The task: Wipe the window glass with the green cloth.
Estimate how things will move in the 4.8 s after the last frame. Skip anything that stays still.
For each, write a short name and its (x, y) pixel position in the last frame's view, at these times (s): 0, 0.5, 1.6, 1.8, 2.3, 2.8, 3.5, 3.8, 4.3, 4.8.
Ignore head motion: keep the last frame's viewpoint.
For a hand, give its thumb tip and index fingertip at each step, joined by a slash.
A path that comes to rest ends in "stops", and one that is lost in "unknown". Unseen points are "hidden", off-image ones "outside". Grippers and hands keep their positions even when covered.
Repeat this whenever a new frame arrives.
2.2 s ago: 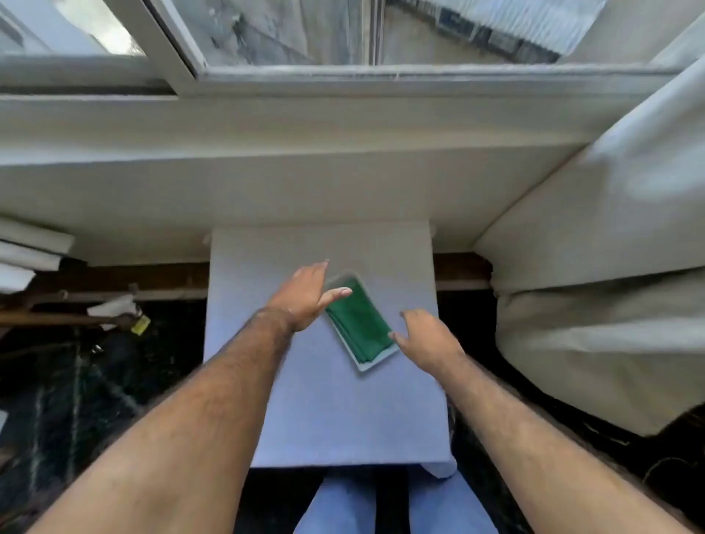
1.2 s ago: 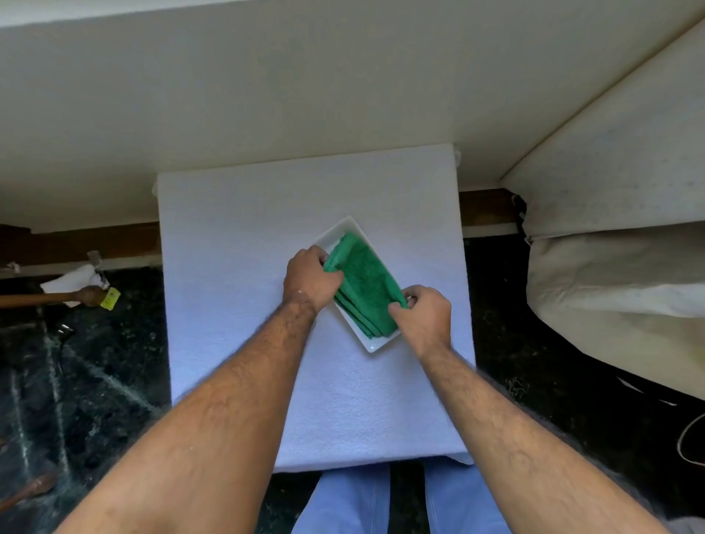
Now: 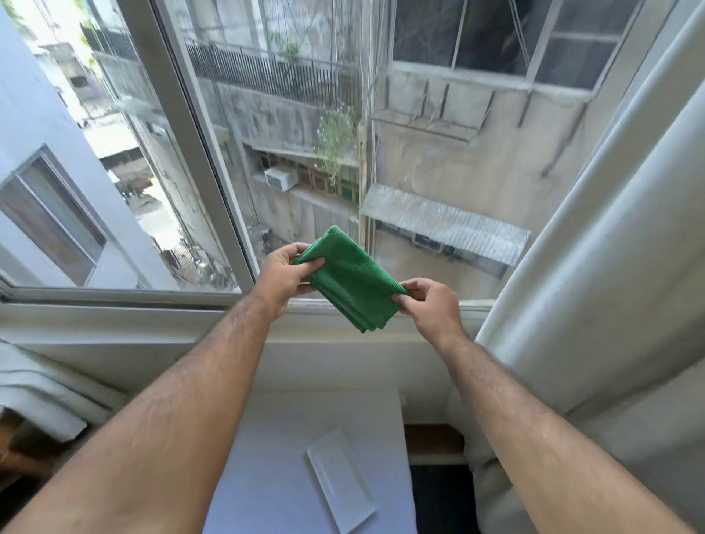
green cloth: (350, 279) (342, 66) outside outside outside outside outside outside outside outside
left hand: (323, 264)/(322, 256) (298, 8)/outside outside outside outside outside outside outside outside outside
right hand: (395, 301)/(395, 292) (407, 119)/(410, 109) outside outside outside outside outside outside outside outside

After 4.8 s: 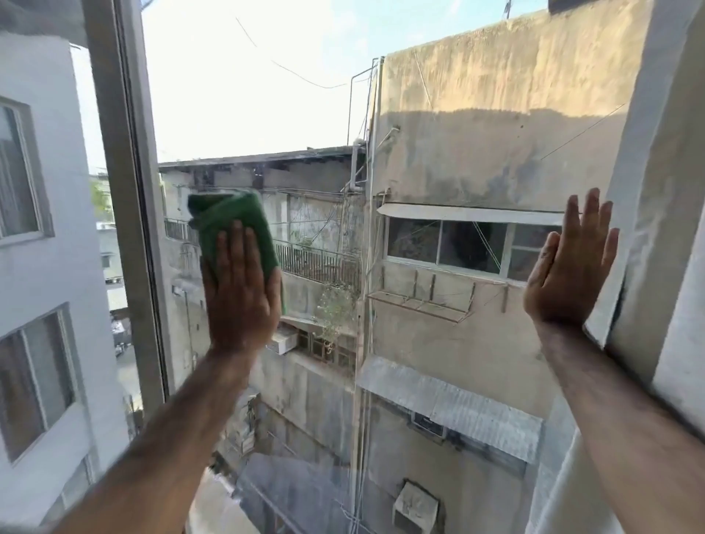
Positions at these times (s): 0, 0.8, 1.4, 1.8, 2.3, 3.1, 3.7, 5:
green cloth: (236, 249) (286, 262) (385, 280) (202, 154) (332, 280) (289, 254) (289, 262) (280, 409)
left hand: (273, 268)/(244, 233) (316, 293)/(297, 253) (404, 322)/(404, 278) (239, 153)/(195, 135) (355, 319)/(349, 275) (325, 280)/(299, 239) (283, 240)/(271, 188) (211, 404)/(215, 408)
right hand: (566, 235)/(587, 196) (563, 236)/(584, 196) (565, 235)/(585, 194) (563, 236)/(586, 196) (562, 236)/(585, 196) (561, 237)/(584, 197) (560, 237)/(584, 197) (332, 397)/(331, 394)

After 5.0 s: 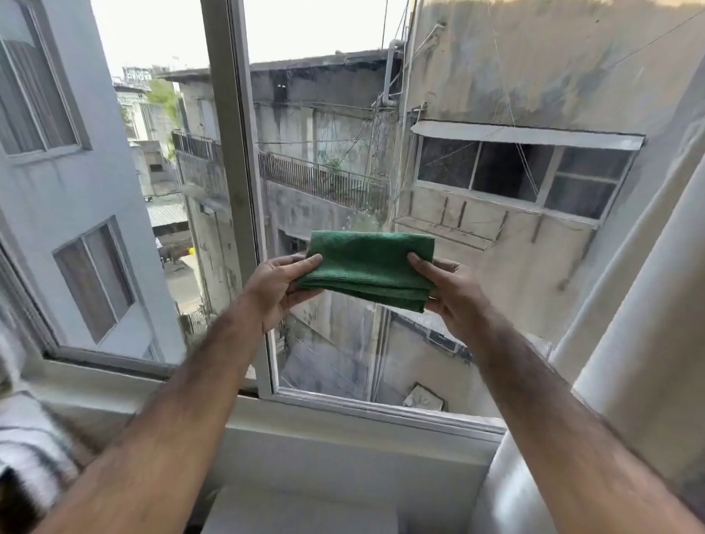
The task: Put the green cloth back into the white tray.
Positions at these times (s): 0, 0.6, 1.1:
green cloth: (368, 269) (335, 461) outside
left hand: (318, 262)/(321, 265) (299, 456)/(298, 456) outside
right hand: (409, 261)/(404, 262) (365, 464)/(369, 460) outside

